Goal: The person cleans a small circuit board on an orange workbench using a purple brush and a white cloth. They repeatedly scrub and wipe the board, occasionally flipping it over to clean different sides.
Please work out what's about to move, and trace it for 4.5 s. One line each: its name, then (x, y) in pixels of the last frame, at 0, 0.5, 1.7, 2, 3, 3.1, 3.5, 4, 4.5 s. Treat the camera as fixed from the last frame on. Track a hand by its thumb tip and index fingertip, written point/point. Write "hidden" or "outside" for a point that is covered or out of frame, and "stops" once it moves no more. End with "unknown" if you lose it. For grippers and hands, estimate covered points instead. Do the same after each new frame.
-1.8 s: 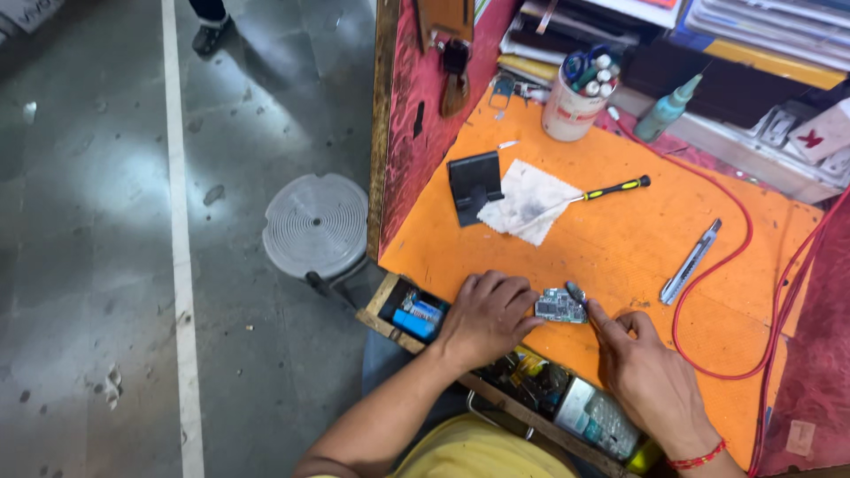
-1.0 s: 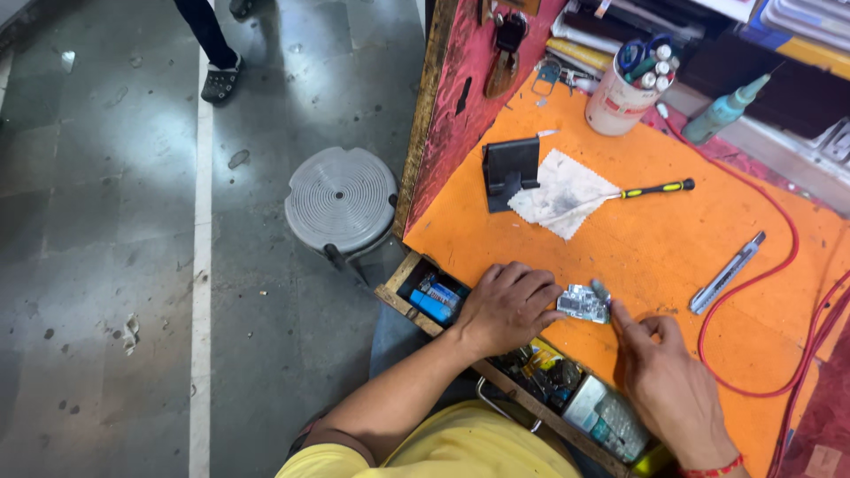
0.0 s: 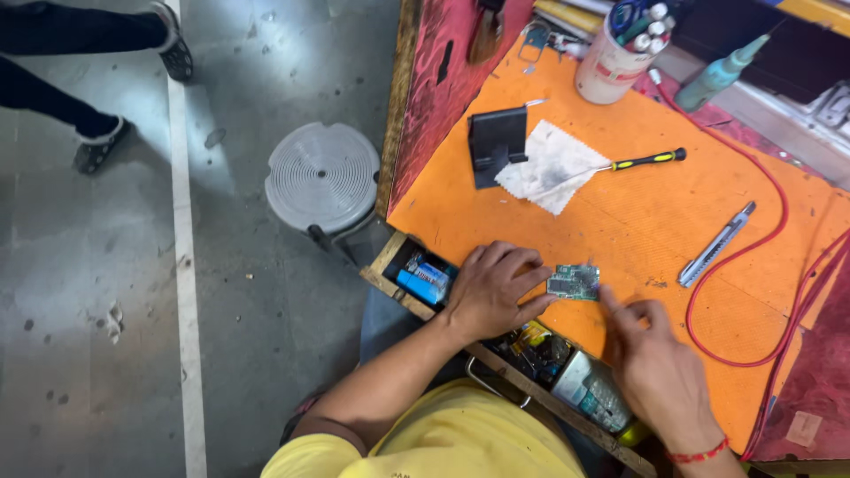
purple and teal toothbrush: (599, 287) (587, 284) (566, 298) (577, 290) (591, 279) (568, 299) (589, 289) (571, 296) (566, 300)
right hand: (611, 339)/(604, 292) (595, 346)/(590, 292) (600, 341)/(578, 291) (604, 340)/(580, 292) (607, 325)/(597, 284) (592, 339)/(573, 297) (605, 349)/(597, 296) (591, 339)/(572, 295) (587, 349)/(568, 299)

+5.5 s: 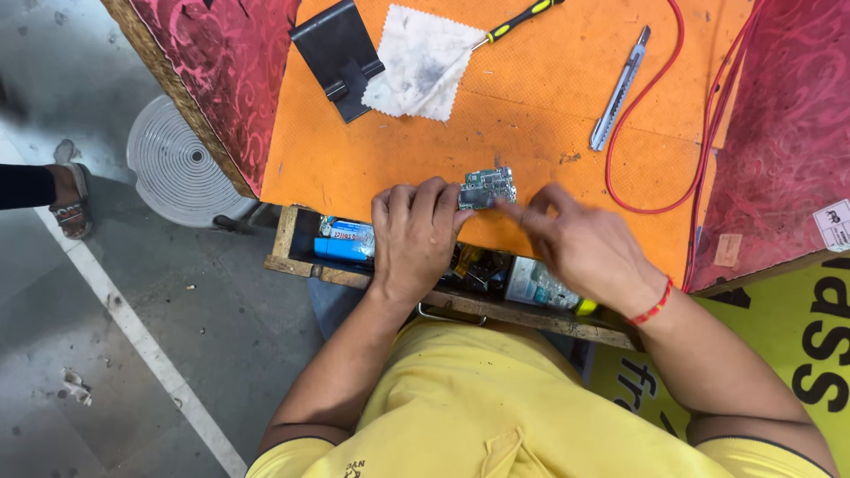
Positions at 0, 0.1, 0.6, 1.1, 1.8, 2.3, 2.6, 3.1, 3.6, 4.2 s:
purple and teal toothbrush: (498, 200) (512, 197) (509, 205) (492, 223) (453, 224) (455, 237) (441, 221) (442, 206) (465, 217) (472, 223)
left hand: (470, 213)/(454, 189) (471, 213)/(454, 189) (468, 211)/(453, 188) (489, 241)/(482, 216) (441, 249)/(450, 220) (429, 257)/(440, 231) (424, 264)/(437, 236) (434, 251)/(448, 215) (432, 245)/(451, 214) (446, 253)/(464, 223)
right hand: (546, 232)/(509, 194) (544, 230)/(507, 193) (551, 239)/(515, 204) (508, 239)/(509, 188) (509, 212)/(502, 153) (501, 221)/(495, 173) (500, 217)/(492, 171) (509, 203)/(496, 159) (512, 200)/(496, 155) (520, 204)/(503, 160)

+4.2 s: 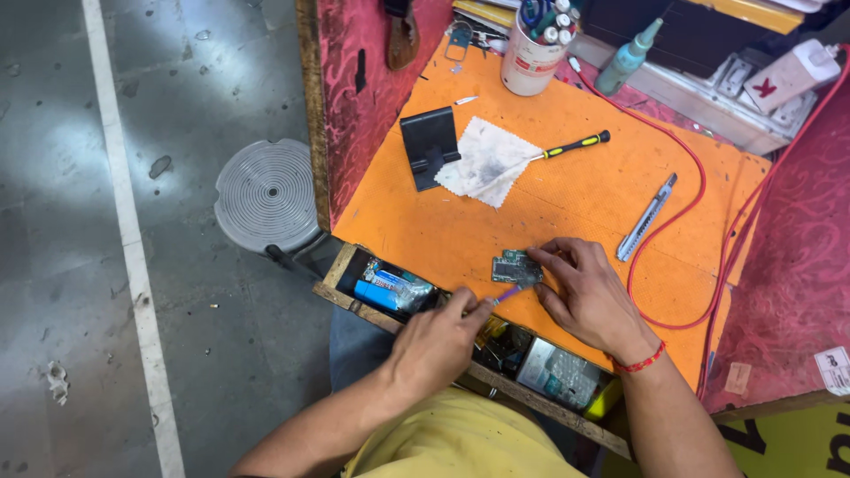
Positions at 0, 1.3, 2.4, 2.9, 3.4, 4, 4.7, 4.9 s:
purple and teal toothbrush: (494, 301) (485, 289) (483, 290) (496, 296) (490, 282) (489, 301) (491, 297) (484, 298)
left hand: (465, 323)/(486, 300) (459, 322)/(480, 295) (461, 309)/(481, 283) (462, 312)/(484, 285) (466, 307)/(483, 281) (454, 321)/(475, 294) stops

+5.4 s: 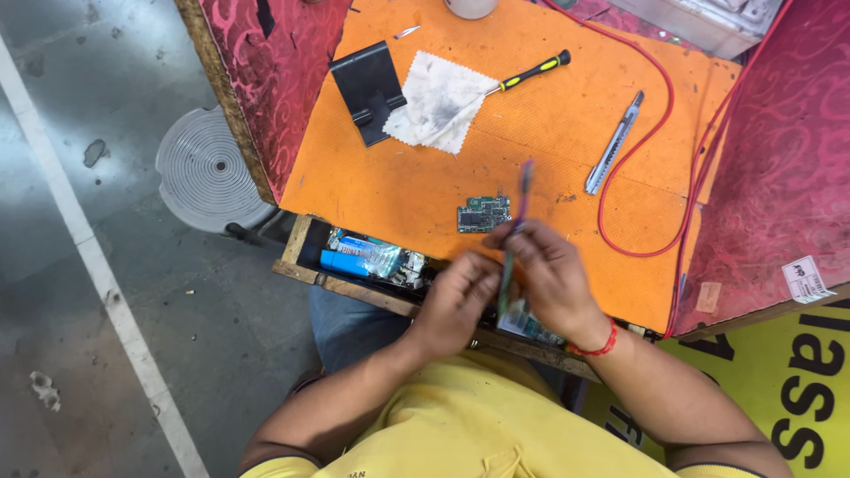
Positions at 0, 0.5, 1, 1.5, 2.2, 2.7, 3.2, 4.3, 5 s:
purple and teal toothbrush: (514, 239) (501, 200) (488, 213) (498, 221) (501, 223) (513, 212) (498, 206) (485, 227) (488, 235)
left hand: (496, 281)/(498, 275) (464, 230)/(455, 207) (470, 232)/(456, 198) (480, 240)/(458, 211) (477, 244)/(456, 218) (476, 240)/(462, 214) (471, 250)/(471, 238) (465, 251)/(466, 241) (466, 248)/(456, 216)
right hand: (517, 242)/(500, 238) (530, 247)/(506, 204) (518, 247)/(490, 211) (527, 266)/(502, 218) (531, 272)/(503, 217) (538, 256)/(519, 214) (525, 248)/(503, 209) (522, 272)/(486, 226) (516, 274)/(488, 234)

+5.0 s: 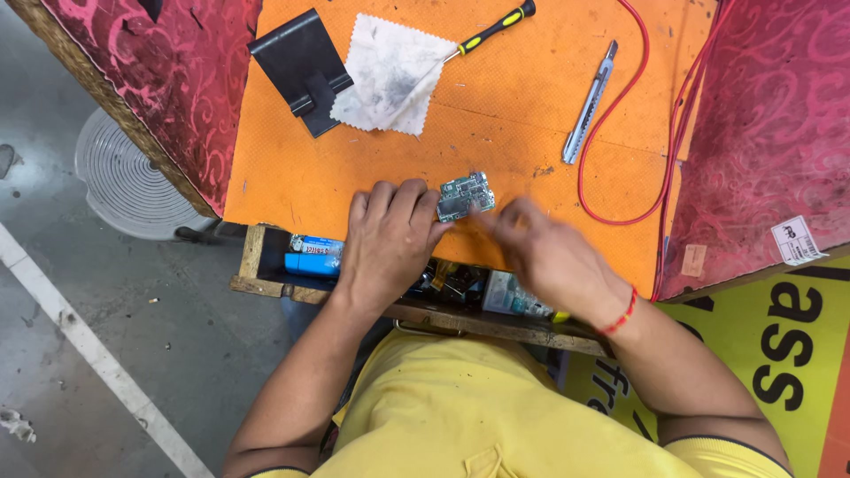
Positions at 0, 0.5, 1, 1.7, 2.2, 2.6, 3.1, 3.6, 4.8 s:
purple and teal toothbrush: (474, 212) (491, 221) (502, 196) (486, 181) (485, 185) (491, 180) (479, 207) (461, 217) (475, 196)
left hand: (451, 228)/(436, 195) (454, 223)/(437, 191) (455, 221)/(438, 190) (450, 224)/(435, 193) (452, 228)/(434, 194) (451, 229)/(434, 196) (448, 226)/(435, 192) (447, 223)/(436, 216) (449, 227)/(430, 192)
right hand: (508, 251)/(473, 211) (529, 260)/(494, 218) (526, 238)/(503, 194) (514, 226)/(485, 184) (514, 232)/(485, 186) (516, 224)/(489, 181) (513, 238)/(477, 201) (510, 242)/(455, 201) (504, 238)/(473, 197)

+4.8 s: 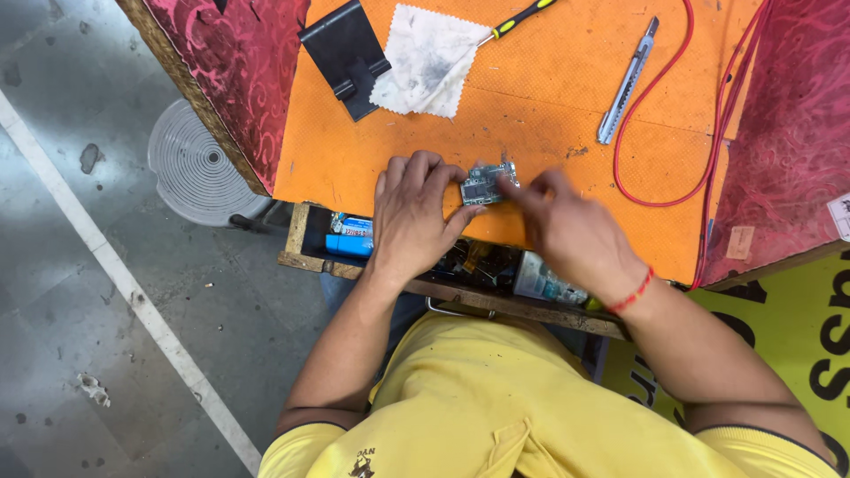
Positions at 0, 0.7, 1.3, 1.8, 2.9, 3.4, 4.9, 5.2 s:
purple and teal toothbrush: (503, 183) (516, 174) (505, 201) (504, 192) (497, 197) (492, 194) (516, 178) (519, 172)
left hand: (477, 213)/(459, 179) (489, 206)/(462, 180) (488, 204)/(461, 179) (483, 204)/(460, 180) (480, 212)/(470, 201) (477, 212)/(470, 210) (478, 213)/(466, 184) (478, 214)/(465, 184)
right hand: (532, 225)/(501, 185) (543, 220)/(521, 175) (542, 246)/(506, 193) (549, 231)/(505, 188) (532, 233)/(496, 192) (541, 229)/(493, 186) (543, 225)/(518, 181) (548, 222)/(523, 177)

